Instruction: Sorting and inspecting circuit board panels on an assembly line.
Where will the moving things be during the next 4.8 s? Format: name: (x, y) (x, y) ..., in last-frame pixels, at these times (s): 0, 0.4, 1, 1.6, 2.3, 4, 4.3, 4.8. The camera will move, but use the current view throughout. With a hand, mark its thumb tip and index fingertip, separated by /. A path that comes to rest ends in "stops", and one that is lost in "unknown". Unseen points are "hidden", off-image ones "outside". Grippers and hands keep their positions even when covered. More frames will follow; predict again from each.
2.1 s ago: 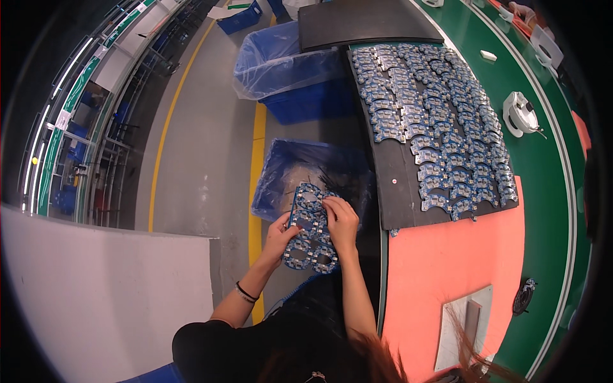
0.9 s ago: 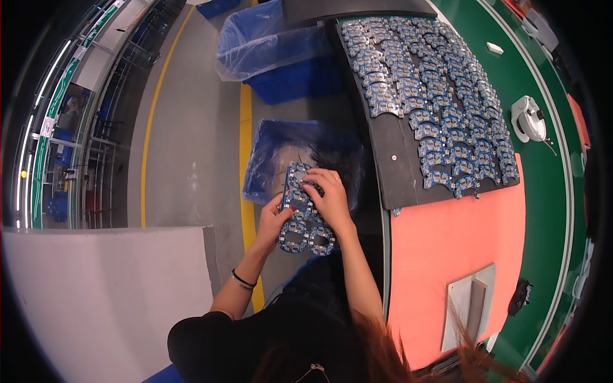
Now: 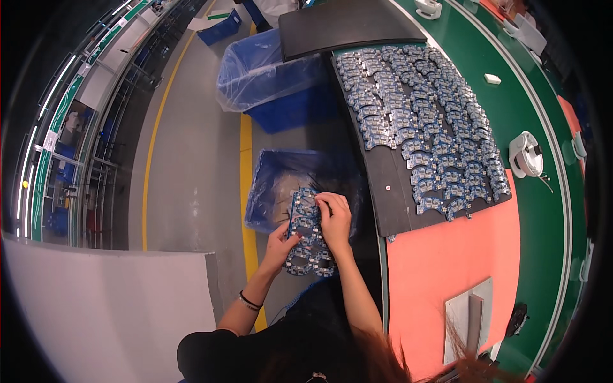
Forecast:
right hand: (320, 200)/(319, 198) (313, 197)/(312, 195) (304, 204)/(303, 200) (315, 199)/(314, 198) (317, 199)/(318, 195) (329, 202)/(330, 198) (327, 200)/(329, 198) (324, 210)/(323, 207)

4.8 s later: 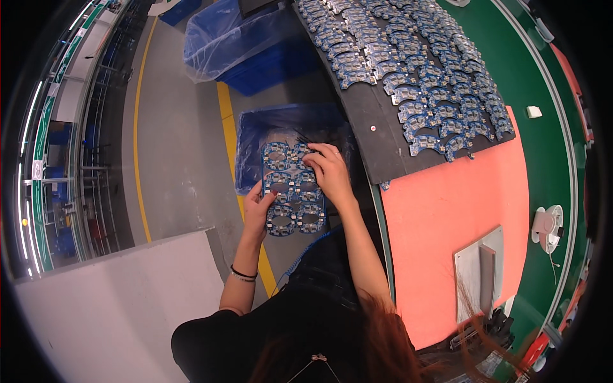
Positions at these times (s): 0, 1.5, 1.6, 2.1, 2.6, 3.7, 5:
blue circuit board panel: (293, 189) (281, 192) (281, 192) (282, 193) (277, 184) (275, 181) (285, 184)
left hand: (276, 191)/(275, 175) (261, 192)/(263, 178) (260, 193)/(263, 178) (261, 193)/(262, 178) (254, 187)/(256, 175) (252, 185)/(255, 173) (265, 187)/(266, 175)
right hand: (310, 160)/(309, 157) (311, 163)/(311, 156) (312, 162)/(310, 156) (315, 159)/(313, 156) (303, 175)/(303, 170) (303, 177)/(301, 171) (288, 180)/(288, 176)

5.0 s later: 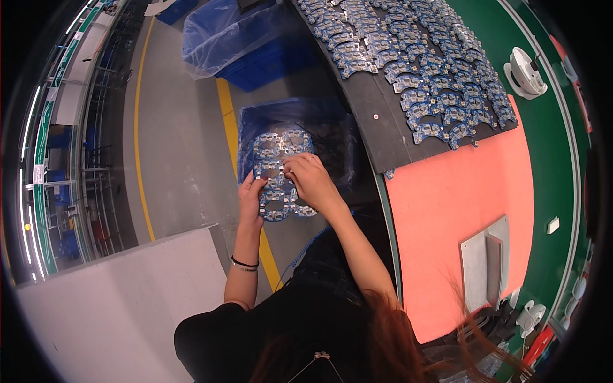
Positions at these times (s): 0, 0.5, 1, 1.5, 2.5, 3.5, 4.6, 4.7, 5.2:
blue circuit board panel: (285, 175) (289, 179) (281, 182) (273, 164) (310, 148) (301, 187) (305, 181) stops
right hand: (289, 171)/(288, 167) (289, 178)/(289, 170) (286, 174)/(285, 168) (276, 155)/(277, 149) (319, 141)/(324, 138) (300, 180)/(302, 179) (300, 174)/(299, 166) (299, 173)/(298, 166) (297, 178)/(298, 175)

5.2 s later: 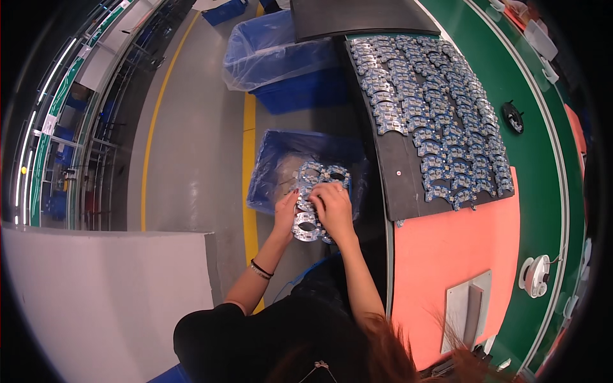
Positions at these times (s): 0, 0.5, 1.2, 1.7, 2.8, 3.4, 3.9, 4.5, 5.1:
blue circuit board panel: (320, 201) (324, 198) (326, 195) (331, 202) (314, 198) (309, 176) (299, 181) (309, 192) (304, 187)
left hand: (295, 192)/(303, 191) (299, 187)/(308, 186) (309, 184)/(318, 187) (313, 191)/(320, 191) (287, 188)/(297, 187) (292, 189)/(288, 179) (278, 178)/(277, 171) (293, 186)/(293, 179) (279, 180)/(284, 175)
right hand: (314, 197)/(316, 194) (316, 199)/(316, 196) (314, 195)/(316, 190) (320, 196)/(319, 194) (337, 179)/(338, 175) (330, 198)/(334, 186) (329, 198)/(331, 186) (314, 188)/(315, 181) (307, 217)/(306, 210)

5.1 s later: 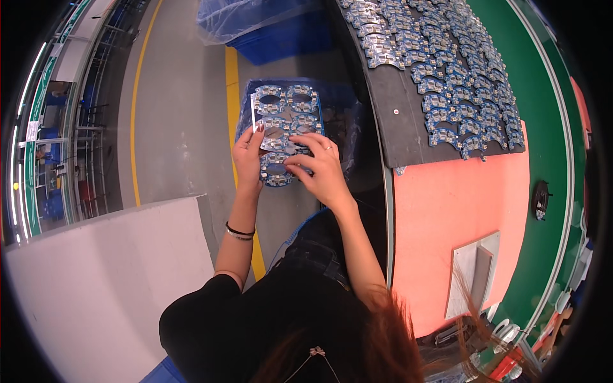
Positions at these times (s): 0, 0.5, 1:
right hand: (293, 168)/(291, 160) (293, 159)/(294, 154) (296, 150)/(297, 147)

